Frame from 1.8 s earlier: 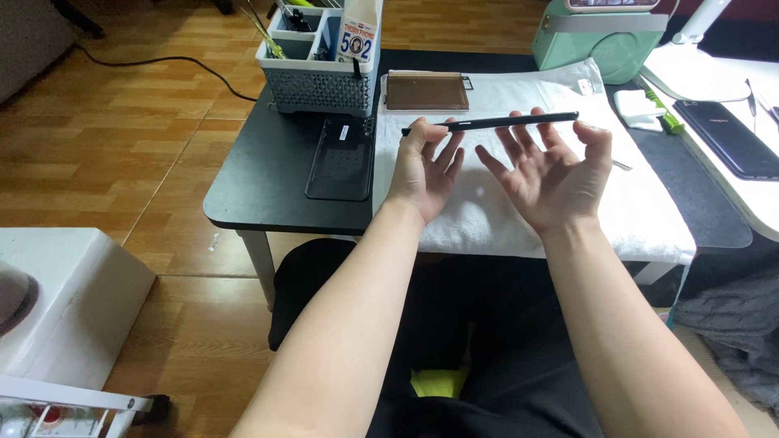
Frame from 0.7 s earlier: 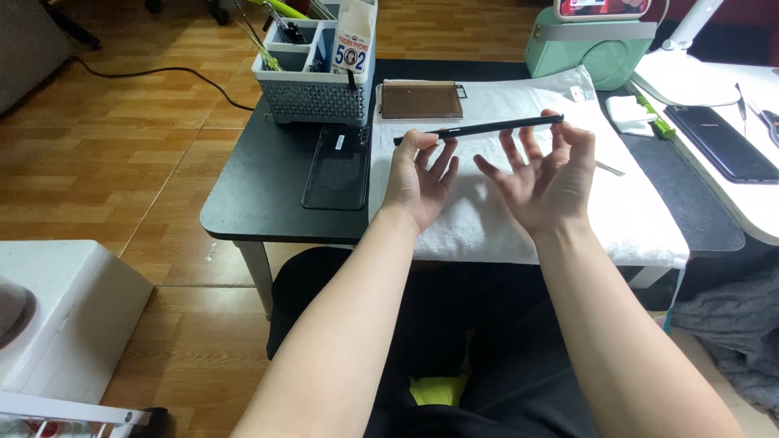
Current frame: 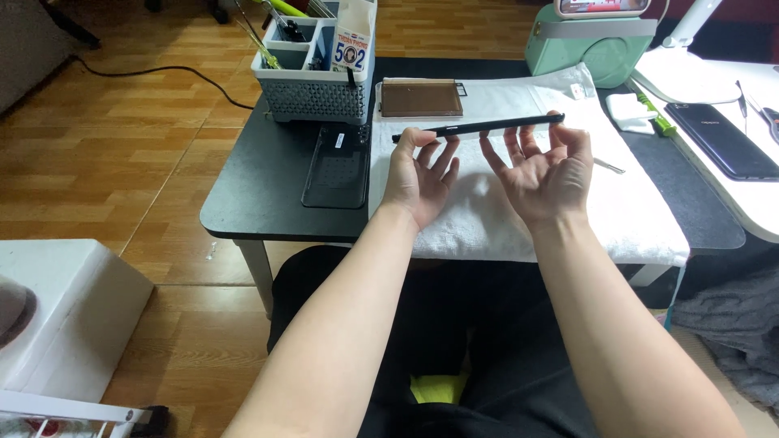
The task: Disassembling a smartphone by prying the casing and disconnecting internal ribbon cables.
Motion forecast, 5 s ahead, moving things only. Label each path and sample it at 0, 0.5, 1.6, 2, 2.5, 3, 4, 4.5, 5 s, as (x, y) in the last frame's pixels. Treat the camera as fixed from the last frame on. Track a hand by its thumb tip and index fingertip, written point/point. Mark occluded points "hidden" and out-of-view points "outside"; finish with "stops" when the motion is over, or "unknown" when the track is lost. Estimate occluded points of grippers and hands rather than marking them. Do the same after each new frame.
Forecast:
smartphone body with orange ribbon cables: (480, 127) (477, 129) (525, 121) (523, 130) (522, 131) (524, 132) (521, 133) (510, 142) (504, 153)
black plastic phone midframe: (480, 125) (477, 128) (525, 116) (523, 122) (522, 128) (524, 130) (521, 131) (510, 143) (504, 153)
left hand: (436, 134)/(426, 141) (431, 136)/(422, 128) (514, 115)/(481, 95) (491, 114)/(465, 104) (461, 126)/(463, 116) (458, 130)/(465, 115) (447, 125)/(457, 111) (423, 139)/(444, 119) (429, 126)/(451, 115)
right hand: (557, 126)/(553, 112) (553, 130)/(551, 112) (562, 112)/(519, 131) (551, 113)/(514, 142) (538, 121)/(517, 138) (545, 125)/(523, 140) (537, 126)/(514, 136) (505, 147)/(508, 120) (484, 164)/(512, 119)

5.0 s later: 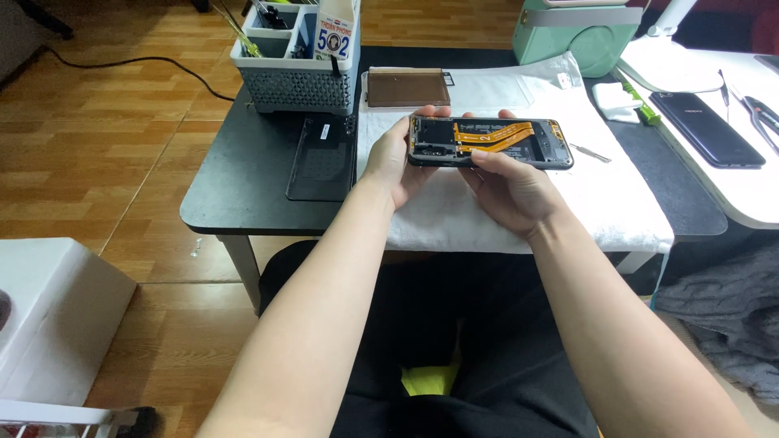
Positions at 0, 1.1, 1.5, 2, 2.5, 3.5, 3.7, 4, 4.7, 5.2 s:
smartphone body with orange ribbon cables: (489, 142) (489, 128) (518, 141) (510, 144) (506, 141) (504, 147) (504, 148) (502, 151) (502, 154) (507, 156)
black plastic phone midframe: (489, 142) (489, 128) (518, 141) (511, 144) stops
left hand: (413, 116)/(435, 105) (522, 164)/(458, 89) (504, 140)/(491, 104) (509, 150)/(471, 91) (512, 149)/(461, 91) (498, 126)/(455, 77) (485, 123)/(454, 83) (468, 118)/(450, 87) (449, 106)/(444, 93) (438, 101)/(445, 94)
right hand: (469, 153)/(497, 108) (533, 109)/(487, 125) (553, 130)/(507, 132) (545, 131)/(497, 126) (531, 136)/(496, 138) (523, 133)/(490, 138) (523, 135)/(490, 139) (524, 133)/(485, 136) (521, 132)/(480, 136) (519, 135)/(491, 151)

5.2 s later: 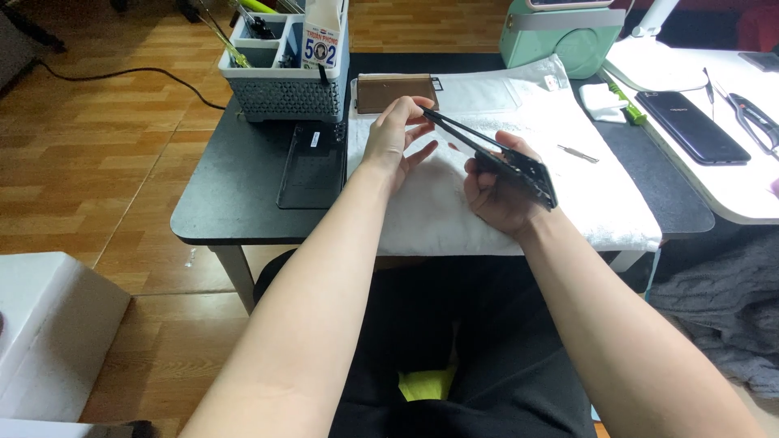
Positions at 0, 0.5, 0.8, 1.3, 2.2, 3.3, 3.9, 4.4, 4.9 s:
smartphone body with orange ribbon cables: (493, 159) (521, 125) (532, 126) (483, 120) (489, 128) (474, 156) (473, 159) stops
black plastic phone midframe: (494, 147) (518, 101) (530, 107) (483, 102) (492, 120) (468, 104) (320, 132) (279, 156) (295, 169)
left hand: (422, 107)/(429, 99) (433, 113)/(448, 106) (443, 123)/(458, 113) (419, 99)/(437, 91) (434, 114)/(401, 106) (385, 92)/(400, 117) (262, 140)/(274, 144) (257, 172)/(240, 172) (297, 172)/(267, 151)
right hand: (504, 138)/(477, 155) (521, 147)/(491, 147) (528, 145)/(486, 143) (580, 127)/(481, 134) (515, 108)/(487, 132) (497, 120)/(481, 130) (489, 128)/(477, 124) stops

